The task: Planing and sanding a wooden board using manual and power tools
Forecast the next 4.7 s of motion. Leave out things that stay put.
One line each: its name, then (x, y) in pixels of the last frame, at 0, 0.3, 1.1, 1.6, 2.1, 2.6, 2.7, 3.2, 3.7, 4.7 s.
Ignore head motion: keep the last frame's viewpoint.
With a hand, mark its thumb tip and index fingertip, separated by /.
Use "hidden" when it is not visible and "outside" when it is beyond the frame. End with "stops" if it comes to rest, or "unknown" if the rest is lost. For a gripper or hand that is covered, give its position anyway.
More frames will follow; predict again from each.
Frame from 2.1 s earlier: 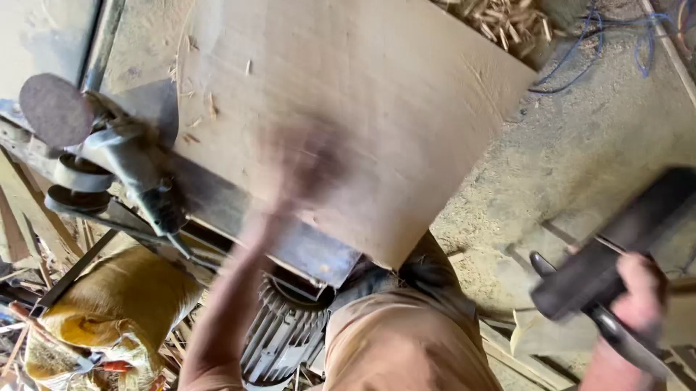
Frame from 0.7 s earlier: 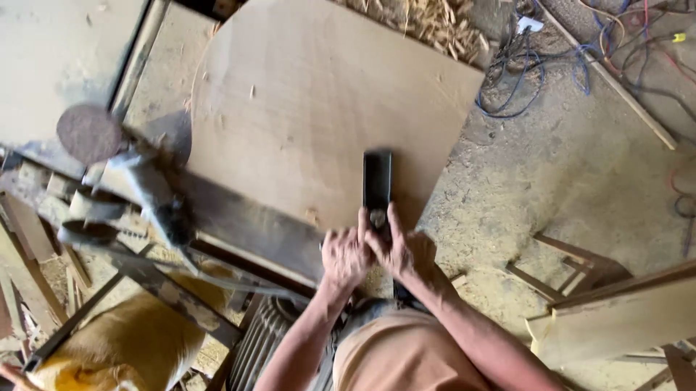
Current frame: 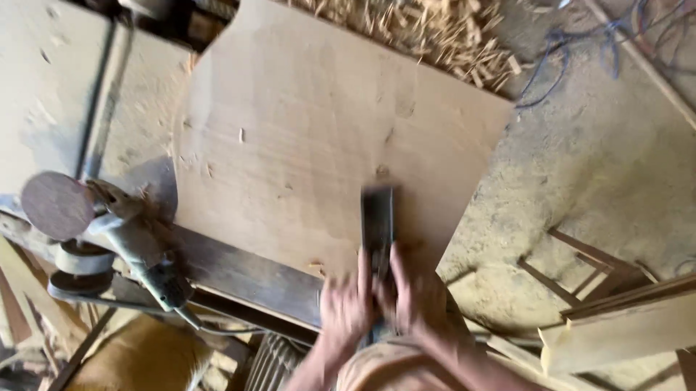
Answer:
black hand plane: (377, 248) (374, 117) (370, 194) (399, 128) (424, 128) (448, 147) (447, 119) (432, 139) (398, 220) (376, 185)
left hand: (374, 281)/(357, 250) (367, 153)/(359, 117) (356, 232)/(353, 201) (383, 161)/(382, 128) (427, 148)/(408, 127) (410, 179)/(422, 162) (449, 131)/(431, 122) (401, 166)/(413, 134) (386, 252)/(385, 221) (362, 218)/(353, 186)
right hand: (376, 280)/(394, 243) (370, 145)/(388, 115) (370, 227)/(383, 187) (397, 160)/(415, 131) (428, 146)/(446, 118) (429, 196)/(443, 171) (439, 132)/(449, 122) (411, 279)/(424, 239) (395, 250)/(407, 212) (361, 215)/(377, 177)

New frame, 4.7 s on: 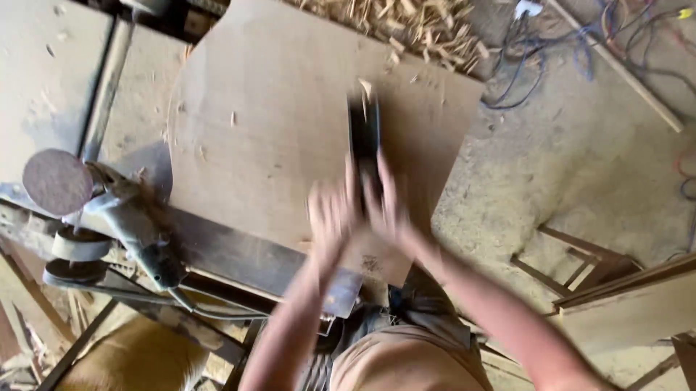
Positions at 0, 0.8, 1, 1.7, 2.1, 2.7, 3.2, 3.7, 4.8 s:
black hand plane: (365, 157) (365, 222) (354, 66) (340, 97) (354, 239) (337, 207) (328, 90) (323, 97) (335, 234)
left hand: (353, 193)/(345, 161) (363, 253)/(349, 223) (358, 81)/(337, 59) (344, 152)/(328, 118) (357, 271)/(338, 240) (337, 248)/(324, 208) (319, 118)/(306, 80) (320, 138)/(308, 101) (319, 271)/(316, 233)
right hand: (352, 183)/(366, 148) (363, 251)/(375, 215) (345, 65)/(352, 48) (337, 131)/(341, 103) (352, 271)/(362, 233) (336, 234)/(339, 194) (327, 100)/(339, 77) (324, 117)/(326, 95) (340, 262)/(346, 228)

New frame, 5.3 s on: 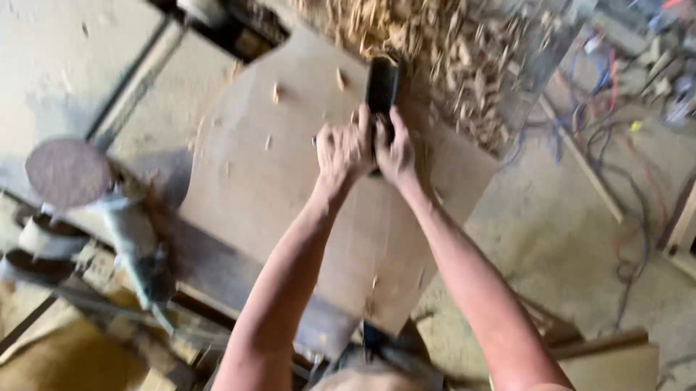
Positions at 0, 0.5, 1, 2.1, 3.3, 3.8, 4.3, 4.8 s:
black hand plane: (380, 113) (392, 122) (385, 281) (391, 176) (415, 122) (399, 256) (403, 255) (437, 147)
left hand: (371, 134)/(365, 101) (370, 141)/(371, 115) (375, 311)/(369, 277) (380, 196)/(375, 165) (409, 142)/(396, 121) (396, 276)/(390, 247) (383, 285)/(392, 251) (428, 170)/(421, 138)
right hand: (379, 124)/(389, 107) (387, 130)/(401, 109) (382, 310)/(392, 276) (397, 190)/(410, 163) (415, 137)/(430, 115) (395, 278)/(409, 246) (391, 286)/(411, 248) (432, 168)/(452, 143)

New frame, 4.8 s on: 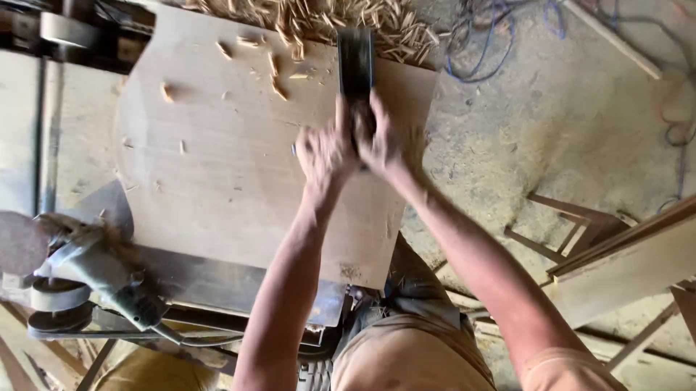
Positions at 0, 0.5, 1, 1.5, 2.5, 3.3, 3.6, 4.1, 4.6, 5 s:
black hand plane: (358, 98) (367, 120) (379, 273) (383, 197) (404, 148) (427, 76) (376, 265) (375, 171) (366, 93) (356, 263)
left hand: (361, 124)/(341, 94) (348, 149)/(346, 119) (374, 303)/(365, 271) (375, 224)/(366, 189) (384, 184)/(379, 143) (406, 100)/(406, 60) (377, 282)/(361, 251) (362, 206)/(353, 166) (371, 112)/(352, 89) (354, 291)/(339, 257)
right hand: (356, 123)/(370, 89) (364, 166)/(374, 136) (382, 305)/(392, 266) (381, 222)/(395, 190) (395, 188)/(414, 153) (431, 85)/(443, 64) (372, 292)/(391, 247) (377, 197)/(393, 165) (362, 113)/(374, 92) (356, 291)/(365, 252)

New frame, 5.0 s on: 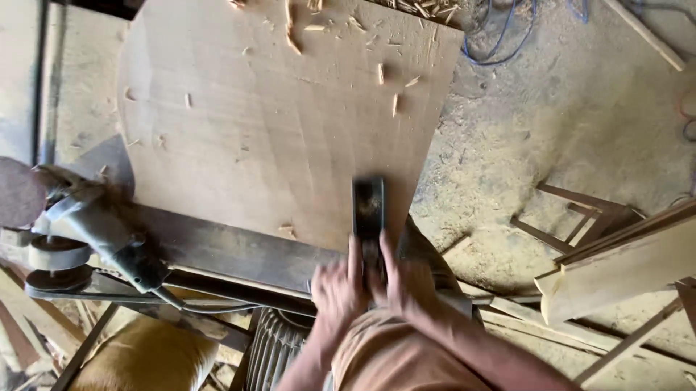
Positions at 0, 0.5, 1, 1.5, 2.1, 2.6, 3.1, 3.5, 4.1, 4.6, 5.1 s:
black hand plane: (370, 239) (362, 152) (345, 44) (355, 123) (348, 218) (334, 118) (300, 21) (325, 234) (302, 133) outside (299, 225)
left hand: (366, 267)/(353, 232) (356, 183)/(343, 153) (349, 81)/(328, 49) (337, 156)/(339, 125) (348, 248)/(332, 218) (336, 154)/(314, 112) (305, 50)/(284, 28) (332, 252)/(308, 220) (303, 169)/(284, 128) (259, 15)/outside (313, 253)/(284, 221)
right hand: (369, 266)/(379, 228) (363, 171)/(378, 140) (344, 88)/(357, 49) (345, 156)/(353, 123) (346, 245)/(355, 202) (331, 132)/(339, 96) (298, 38)/(315, 11) (326, 253)/(328, 209) (297, 155)/(298, 118) (249, 0)/outside (296, 251)/(296, 206)

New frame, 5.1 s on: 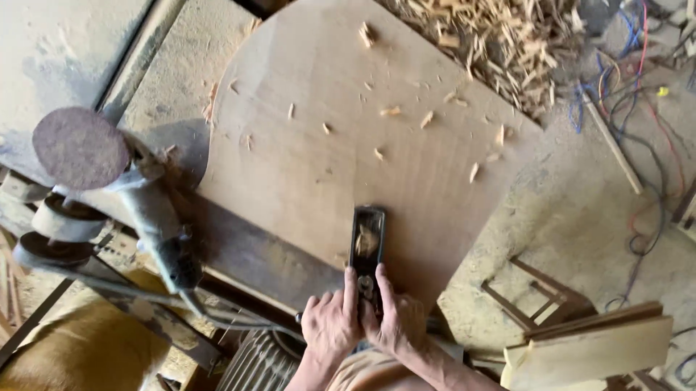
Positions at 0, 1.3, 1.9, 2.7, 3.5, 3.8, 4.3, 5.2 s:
black hand plane: (367, 267) (364, 107) (366, 15) (340, 46) (315, 5) (339, 237) (351, 40) (371, 156)
left hand: (366, 296)/(351, 259) (359, 139)/(346, 105) (358, 40)/(345, 25) (341, 59)/(324, 46) (315, 38)/(297, 21) (322, 260)/(316, 233) (347, 63)/(326, 26) (358, 185)/(350, 153)
right hand: (364, 295)/(374, 250) (363, 126)/(373, 99) (366, 21)/(378, 6) (340, 48)/(348, 41) (315, 26)/(330, 7) (340, 256)/(350, 219) (341, 48)/(345, 26) (374, 180)/(385, 145)

